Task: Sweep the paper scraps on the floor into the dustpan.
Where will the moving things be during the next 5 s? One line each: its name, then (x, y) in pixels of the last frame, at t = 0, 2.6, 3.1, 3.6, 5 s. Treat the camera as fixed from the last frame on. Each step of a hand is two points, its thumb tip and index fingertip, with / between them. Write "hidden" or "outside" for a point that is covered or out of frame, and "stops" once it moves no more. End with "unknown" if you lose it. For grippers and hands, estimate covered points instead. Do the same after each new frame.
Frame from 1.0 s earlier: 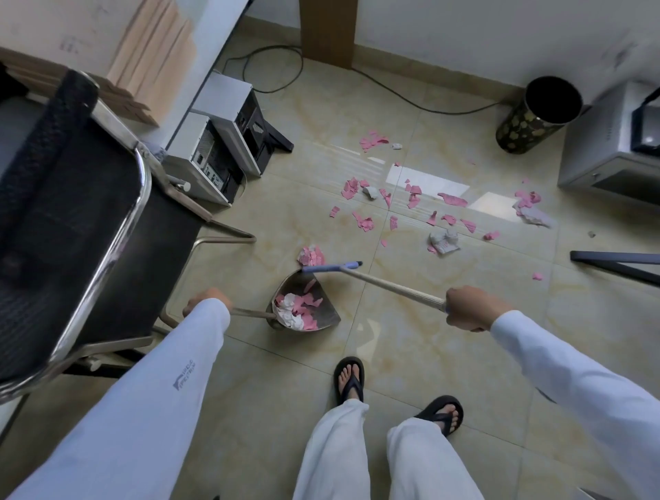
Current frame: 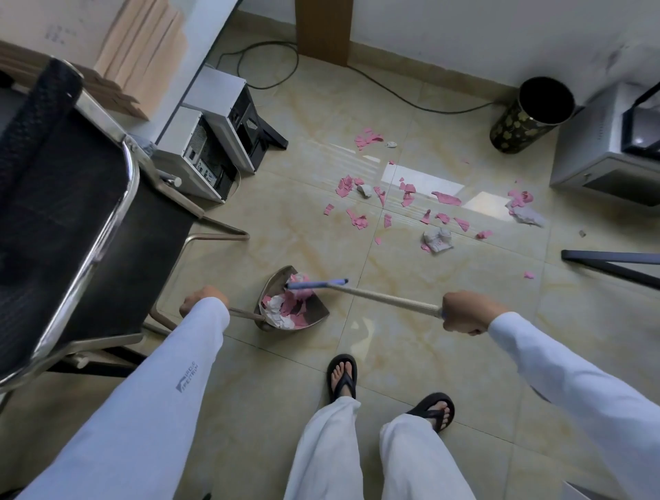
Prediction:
broom with blue head and white handle: (371, 296) hidden (581, 328) outside outside
gray long-handled dustpan: (289, 304) hidden (471, 296) (491, 288) (574, 292)
pile of pink and white paper scraps: (286, 308) hidden (461, 300) (483, 293) (566, 295)

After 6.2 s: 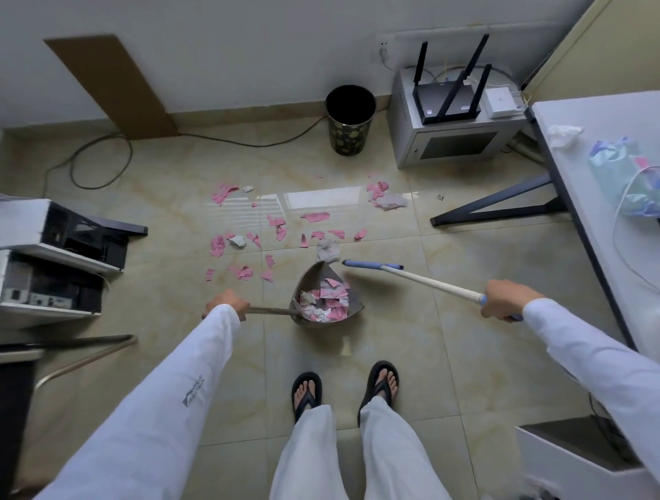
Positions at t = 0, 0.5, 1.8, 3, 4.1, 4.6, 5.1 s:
broom with blue head and white handle: (425, 281) (346, 305) (258, 318) (237, 345) (238, 331) (234, 274) (230, 332)
gray long-handled dustpan: (324, 298) (251, 315) (183, 343) (176, 343) (173, 345) (168, 340) (167, 337)
pile of pink and white paper scraps: (324, 302) (251, 321) (181, 353) (174, 358) (172, 362) (165, 351) (159, 346)
left hand: (241, 312)/(246, 323) (188, 320)/(192, 325) (111, 367)/(117, 369) (105, 362)/(112, 363) (108, 360)/(114, 359) (86, 362)/(95, 364) (95, 354)/(100, 353)
right hand: (491, 310)/(496, 313) (389, 340)/(389, 342) (303, 343)/(306, 341) (287, 353)/(290, 350) (297, 325)/(301, 322) (279, 290)/(282, 289) (282, 314)/(286, 312)

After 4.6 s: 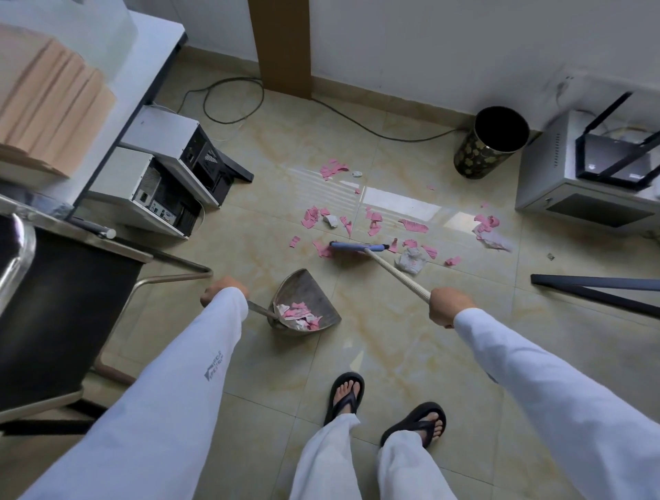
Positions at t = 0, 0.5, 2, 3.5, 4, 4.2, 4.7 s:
broom with blue head and white handle: (392, 270) (370, 325) (396, 297) (374, 322) (382, 270) (366, 260) (351, 316)
gray long-handled dustpan: (302, 305) (302, 302) (305, 309) (299, 305) (293, 304) (292, 300) (290, 299)
pile of pink and white paper scraps: (297, 315) (293, 308) (302, 317) (290, 313) (290, 310) (287, 306) (276, 306)
left hand: (234, 297)/(235, 301) (243, 293)/(241, 292) (238, 304)/(236, 304) (242, 295)/(240, 294) (225, 298)/(223, 300) (226, 289)/(223, 290) (225, 285)/(223, 284)
right hand: (442, 307)/(436, 305) (439, 334)/(434, 331) (448, 337)/(442, 332) (446, 339)/(440, 342) (440, 295)/(436, 302) (404, 291)/(397, 292) (422, 328)/(416, 327)

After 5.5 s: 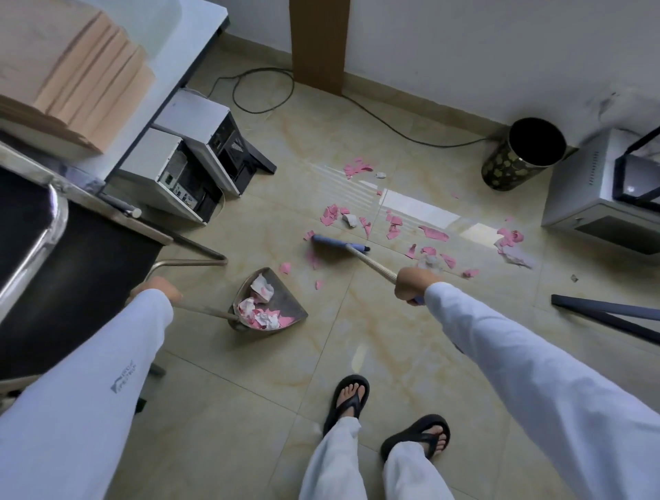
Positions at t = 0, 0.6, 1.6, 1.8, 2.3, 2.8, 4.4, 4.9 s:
broom with blue head and white handle: (369, 262) (330, 313) (354, 313) (368, 309) (359, 327) (347, 324) (564, 298) (532, 335)
gray long-handled dustpan: (265, 305) (263, 303) (260, 304) (263, 303) (276, 306) (285, 309) (442, 312) (447, 305)
pile of pink and white paper scraps: (261, 312) (257, 316) (258, 310) (262, 310) (275, 312) (282, 316) (439, 319) (442, 314)
crumpled white paper wad: (429, 263) (429, 263) (429, 263) (429, 263) (429, 263) (429, 263) (419, 309) hidden
left hand: (177, 299)/(165, 307) (178, 296)/(166, 303) (187, 295)/(174, 304) (186, 295)/(171, 302) (201, 287)/(191, 287) (206, 293)/(196, 300) (386, 288)/(379, 292) (390, 287)/(392, 292)
right hand: (414, 290)/(408, 295) (405, 324)/(400, 327) (426, 334)/(421, 331) (452, 335)/(450, 336) (376, 381)/(380, 387) (385, 373)/(391, 372) (629, 362)/(644, 367) (600, 388)/(612, 385)

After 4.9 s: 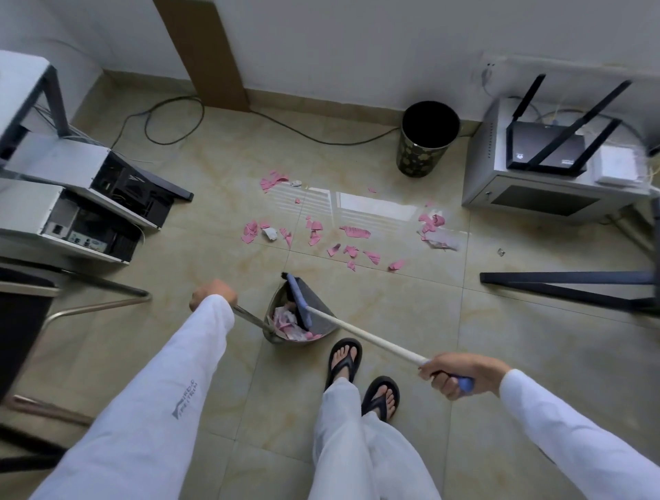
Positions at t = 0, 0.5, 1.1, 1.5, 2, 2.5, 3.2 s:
broom with blue head and white handle: (361, 333) (373, 261) (359, 284) (373, 286) (377, 296) (355, 307) (382, 288)
gray long-handled dustpan: (297, 313) (304, 296) (304, 291) (306, 292) (303, 295) stops
pile of pink and white paper scraps: (292, 324) (299, 302) (298, 298) (301, 299) (298, 303) (294, 302) (299, 304)
left hand: (226, 307)/(229, 312) (234, 283)/(232, 289) (232, 276)/(233, 282) (241, 272)/(239, 275) (237, 275)/(239, 281) (234, 278)/(236, 283) (235, 286)/(236, 291)
right hand: (425, 379)/(431, 374) (417, 309)/(424, 313) (423, 329)/(430, 327) (418, 345)/(423, 349) (439, 342)/(448, 343) (395, 360)/(401, 363) (427, 346)/(432, 348)

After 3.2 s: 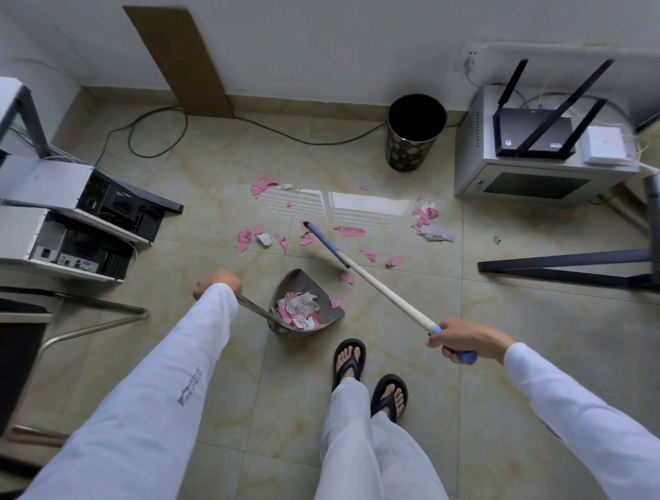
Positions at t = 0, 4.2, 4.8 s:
broom with blue head and white handle: (382, 289) (503, 250) (491, 249)
gray long-handled dustpan: (302, 305) (378, 274) (381, 265)
pile of pink and white paper scraps: (299, 311) (374, 279) (377, 269)
left hand: (231, 299)/(233, 304) (316, 245)/(307, 247) (327, 233)/(324, 240)
right hand: (431, 345)/(437, 346) (555, 314)/(562, 320) (523, 308)/(526, 312)

